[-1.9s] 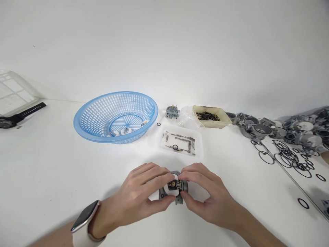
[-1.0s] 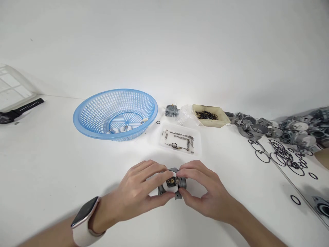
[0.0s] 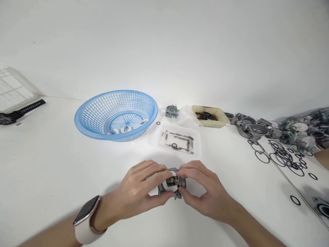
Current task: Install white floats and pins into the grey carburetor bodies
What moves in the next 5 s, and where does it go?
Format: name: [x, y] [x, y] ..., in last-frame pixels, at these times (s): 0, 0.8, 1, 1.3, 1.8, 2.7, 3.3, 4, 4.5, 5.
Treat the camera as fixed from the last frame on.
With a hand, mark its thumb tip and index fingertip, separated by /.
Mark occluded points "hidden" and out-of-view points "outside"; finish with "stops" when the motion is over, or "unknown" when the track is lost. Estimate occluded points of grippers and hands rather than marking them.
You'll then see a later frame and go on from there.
left hand: [172, 188]/[175, 176] [172, 187]/[175, 175] [172, 188]/[175, 175] [172, 188]/[174, 176] [172, 189]/[174, 176] [169, 194]/[170, 186] [172, 189]/[170, 182] [171, 190]/[171, 181] [171, 191]/[170, 184] [171, 188]/[171, 178]

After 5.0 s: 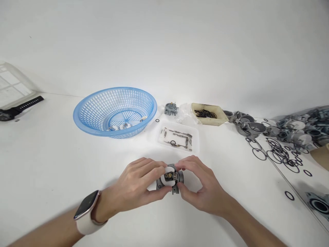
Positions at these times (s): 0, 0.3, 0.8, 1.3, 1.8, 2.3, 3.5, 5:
grey carburetor body with float: [171, 179] [172, 180] [170, 179] [170, 179] [169, 179] [231, 196] [313, 203] outside
white plastic float: [167, 176] [168, 178] [167, 176] [168, 177] [167, 177] [235, 194] [316, 201] outside
left hand: [169, 184]/[169, 174] [169, 184]/[170, 173] [167, 192]/[171, 164] [167, 187]/[172, 167] [158, 176]/[160, 156] [162, 182]/[166, 165] [166, 192]/[173, 172] [165, 193]/[173, 169]
right hand: [182, 181]/[175, 171] [182, 180]/[175, 170] [183, 179]/[177, 162] [183, 181]/[175, 165] [168, 197]/[164, 170] [244, 210]/[227, 188] [325, 217]/[295, 189] outside/[320, 187]

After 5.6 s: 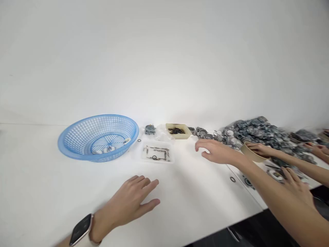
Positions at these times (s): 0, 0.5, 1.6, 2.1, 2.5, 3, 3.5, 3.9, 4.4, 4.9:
grey carburetor body without float: [150, 130] [148, 130] [154, 190] [153, 193] [153, 198] [150, 195] stops
small metal float pin: hidden hidden hidden [163, 192] [162, 191] [160, 190] [158, 189] [163, 182] [161, 187] [160, 186]
left hand: [157, 198]/[159, 184] [157, 199]/[155, 185] [161, 214]/[157, 184] [156, 221]/[162, 183] [158, 215]/[163, 193] [149, 210]/[156, 189] [161, 216]/[158, 187] [160, 230]/[158, 187] [153, 226]/[157, 179] [153, 215]/[153, 187]
right hand: [202, 153]/[196, 152] [147, 130]/[147, 127] [148, 206]/[159, 190] [165, 191]/[167, 199] [162, 206]/[166, 213] [163, 199]/[166, 208] [160, 191]/[156, 193] [165, 181]/[165, 185] [164, 187]/[168, 192] [163, 185]/[163, 191]

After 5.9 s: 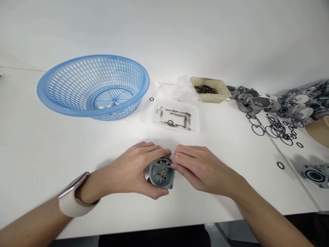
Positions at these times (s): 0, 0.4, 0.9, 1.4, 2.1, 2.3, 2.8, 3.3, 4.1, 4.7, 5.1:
grey carburetor body without float: [162, 174] [162, 173] [162, 176] [164, 181] [166, 181] [166, 181] [166, 170] [163, 162] [164, 159] [163, 163] [165, 162]
clear plastic tray of pins: [174, 117] [174, 117] [174, 117] [174, 117] [174, 117] [173, 117] [171, 122] [155, 127] [150, 128] [153, 130] [157, 129]
left hand: [165, 190]/[171, 160] [166, 189]/[171, 157] [167, 191]/[172, 158] [168, 197]/[171, 165] [169, 205]/[174, 168] [175, 216]/[173, 161] [172, 190]/[160, 162] [171, 180]/[173, 144] [174, 173]/[169, 153] [176, 174]/[172, 148] [175, 172]/[174, 144]
right hand: [174, 163]/[177, 170] [178, 160]/[177, 168] [178, 165]/[177, 174] [176, 166]/[174, 172] [178, 163]/[176, 168] [187, 133]/[184, 127] [181, 134]/[179, 138] [170, 145]/[169, 152] [160, 160]/[169, 161] [159, 161]/[167, 163] [166, 196]/[170, 166]

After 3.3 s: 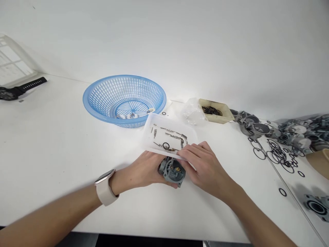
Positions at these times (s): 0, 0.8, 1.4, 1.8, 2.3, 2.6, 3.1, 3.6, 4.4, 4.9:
clear plastic tray of pins: [169, 139] [165, 139] [167, 141] [171, 141] [172, 146] [174, 145] [180, 135] [182, 132] stops
left hand: [179, 189]/[182, 156] [182, 183]/[178, 163] [183, 184]/[181, 160] [183, 182]/[184, 155] [181, 183]/[182, 154] [182, 183]/[182, 158] [182, 196]/[173, 170] [178, 194]/[173, 166] [177, 189]/[173, 165] [179, 197]/[172, 171]
right hand: [182, 156]/[179, 162] [171, 169]/[180, 170] [170, 169]/[178, 172] [176, 203]/[181, 175] [180, 158]/[181, 164] [181, 162]/[180, 163] [193, 148]/[191, 153] [237, 147]/[223, 190] [239, 153]/[220, 180] [191, 157]/[186, 157]

